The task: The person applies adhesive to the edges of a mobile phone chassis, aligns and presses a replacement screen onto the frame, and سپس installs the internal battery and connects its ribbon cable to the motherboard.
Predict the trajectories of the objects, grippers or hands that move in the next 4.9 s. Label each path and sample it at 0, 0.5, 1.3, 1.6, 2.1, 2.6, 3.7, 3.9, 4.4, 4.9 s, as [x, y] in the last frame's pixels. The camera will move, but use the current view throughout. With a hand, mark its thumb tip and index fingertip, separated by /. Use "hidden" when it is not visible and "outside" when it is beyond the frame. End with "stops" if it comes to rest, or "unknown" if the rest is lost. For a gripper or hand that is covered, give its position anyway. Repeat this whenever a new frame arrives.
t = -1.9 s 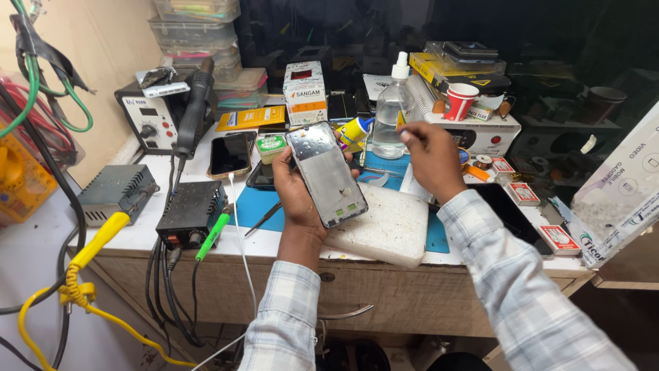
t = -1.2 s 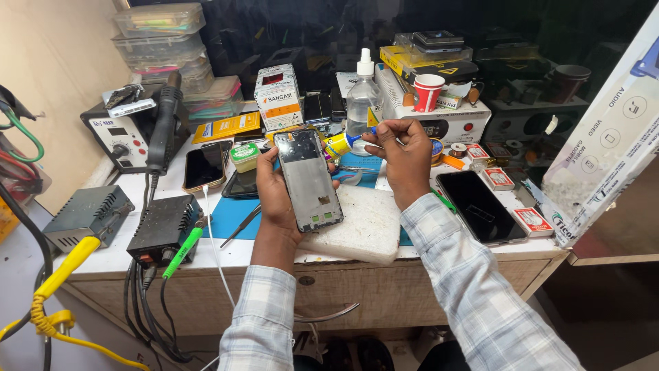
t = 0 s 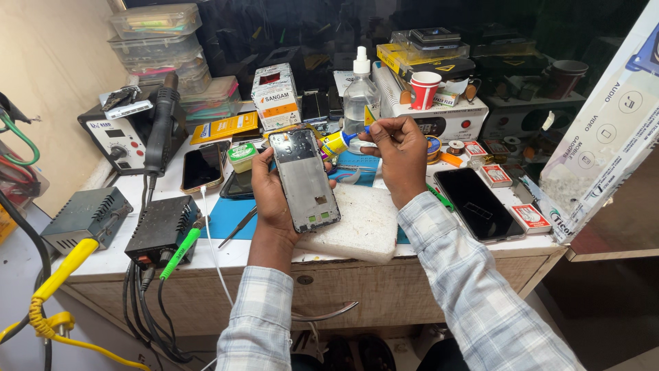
left hand: [267, 147]/[311, 137] [266, 150]/[309, 138] [263, 151]/[306, 139] [261, 152]/[305, 140] [262, 151]/[305, 141] [260, 151]/[306, 138] [258, 153]/[300, 137] [255, 154]/[297, 134] [255, 155]/[297, 136] [266, 151]/[311, 142]
right hand: [375, 126]/[378, 124] [368, 128]/[374, 126] [356, 139]/[370, 121] [356, 141]/[365, 122] [354, 140]/[362, 124] [354, 143]/[359, 123] [357, 143]/[370, 128] [356, 144]/[363, 128] [358, 144]/[349, 126] [334, 156]/[340, 137]

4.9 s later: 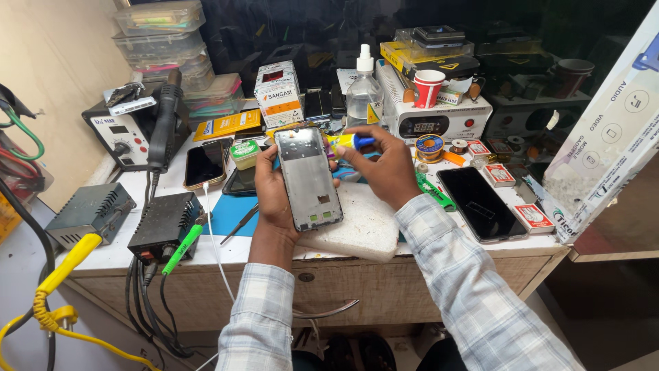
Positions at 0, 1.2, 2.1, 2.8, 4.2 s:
phone chassis: [309, 178] [285, 169] [293, 169] [289, 174] [303, 163]
yellow glue tube with blue cap: [342, 143] hidden [353, 165] stops
replacement screen with yellow backing: hidden [297, 123] [397, 70] [393, 275] [356, 171]
left hand: [272, 147]/[317, 138] [238, 154]/[281, 128] [248, 151]/[289, 133] [246, 157]/[289, 138] [263, 142]/[301, 137]
right hand: [339, 152]/[346, 134] [293, 143]/[328, 136] [413, 38]/[405, 39] [450, 255]/[370, 241] [344, 210]/[356, 140]

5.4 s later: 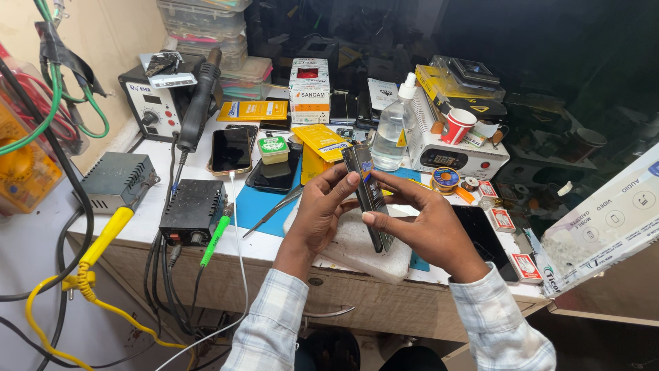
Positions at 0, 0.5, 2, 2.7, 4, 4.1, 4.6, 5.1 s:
phone chassis: [360, 198] [362, 200] [335, 187] [344, 186] [491, 239] [481, 241] [458, 246] [427, 264]
replacement screen with yellow backing: [373, 198] [370, 199] [339, 187] [347, 186] hidden hidden hidden hidden
left hand: [353, 176]/[362, 165] [354, 178]/[364, 168] [301, 157]/[338, 157] [318, 164]/[344, 165] [308, 299]/[315, 335] [321, 308]/[327, 324] [330, 345]/[313, 336] [394, 242]/[395, 233]
right hand: [366, 222]/[371, 174] [363, 226]/[366, 175] [350, 231]/[365, 190] [364, 209]/[366, 199] [509, 267]/[498, 239] [503, 271]/[493, 246] [478, 278]/[459, 266] [448, 292]/[441, 263]

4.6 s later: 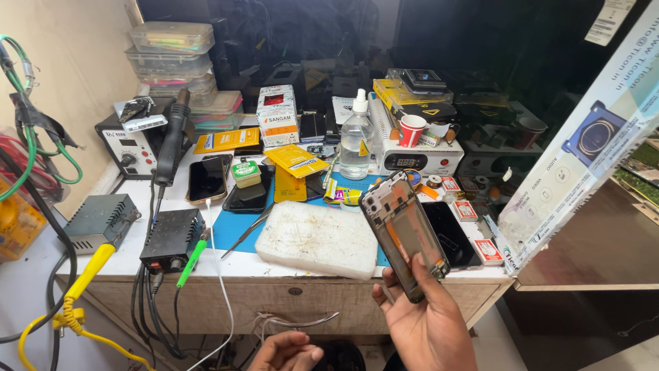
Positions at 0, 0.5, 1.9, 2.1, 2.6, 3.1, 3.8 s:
phone chassis: [405, 233] [378, 252] [328, 195] [329, 198] stops
left hand: [315, 346]/[300, 340] [340, 235]/[344, 228] [312, 174]/[313, 173] [313, 176]/[314, 177] [313, 180]/[313, 179] stops
right hand: [424, 258]/[409, 251] [402, 275]/[398, 252] [333, 192]/[329, 192] [332, 195]/[328, 193] stops

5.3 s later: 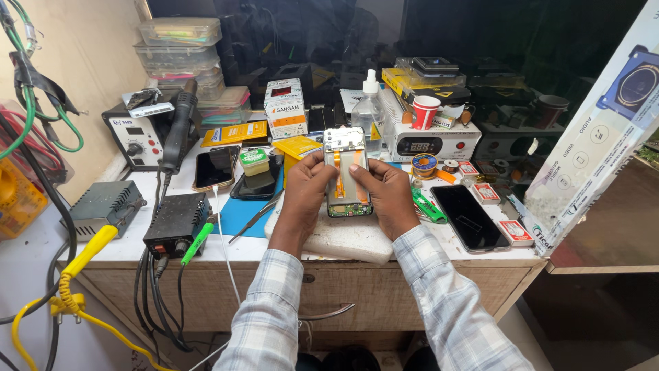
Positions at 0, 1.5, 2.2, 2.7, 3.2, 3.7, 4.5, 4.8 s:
phone chassis: [347, 172] [339, 177] [328, 179] [306, 181] [308, 180] [311, 180] [309, 179] [306, 175]
white phone battery: [399, 180] [399, 180] [399, 180] [396, 183] [393, 186] [425, 115] [351, 163] [318, 173]
left hand: [338, 171]/[338, 154] [325, 160]/[324, 160] [285, 142]/[326, 147] [262, 153]/[316, 142] [262, 151]/[318, 143] [263, 151]/[319, 144] [263, 149]/[315, 147] [262, 149]/[294, 135]
right hand: [353, 167]/[348, 163] [344, 174]/[339, 169] [333, 174]/[329, 173] [352, 136]/[344, 169] [398, 180]/[415, 178] [444, 99]/[438, 108] [365, 138]/[347, 146] [332, 169]/[326, 155]

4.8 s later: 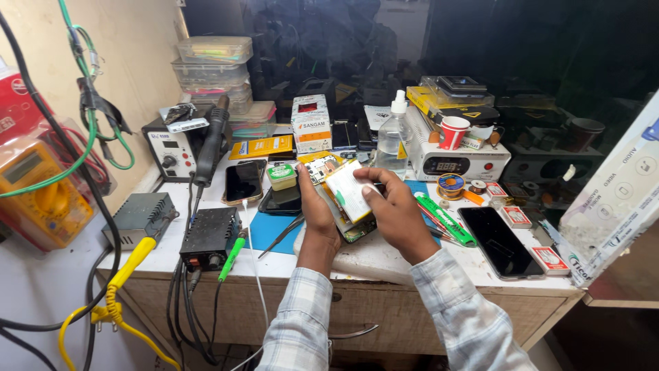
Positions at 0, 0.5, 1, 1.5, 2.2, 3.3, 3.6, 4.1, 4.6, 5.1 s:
white phone battery: [349, 192] [338, 201] [338, 204] [344, 211] [346, 212] [351, 211] [351, 212] [350, 207] [344, 200] [355, 202]
left hand: [297, 168]/[327, 154] [294, 169]/[338, 161] [306, 169]/[343, 163] [343, 188]/[351, 163] [344, 188]/[350, 177] [345, 188]/[353, 172] [347, 191]/[354, 170] [343, 181]/[355, 176] [332, 172]/[341, 163] [336, 173]/[341, 160]
right hand: [365, 189]/[359, 175] [348, 201]/[354, 181] [346, 207]/[354, 191] [357, 185]/[342, 174] [361, 194]/[342, 181] [343, 173]/[347, 162] [343, 177]/[347, 164] [361, 169]/[355, 165] [355, 197]/[369, 183] [361, 200]/[372, 182]

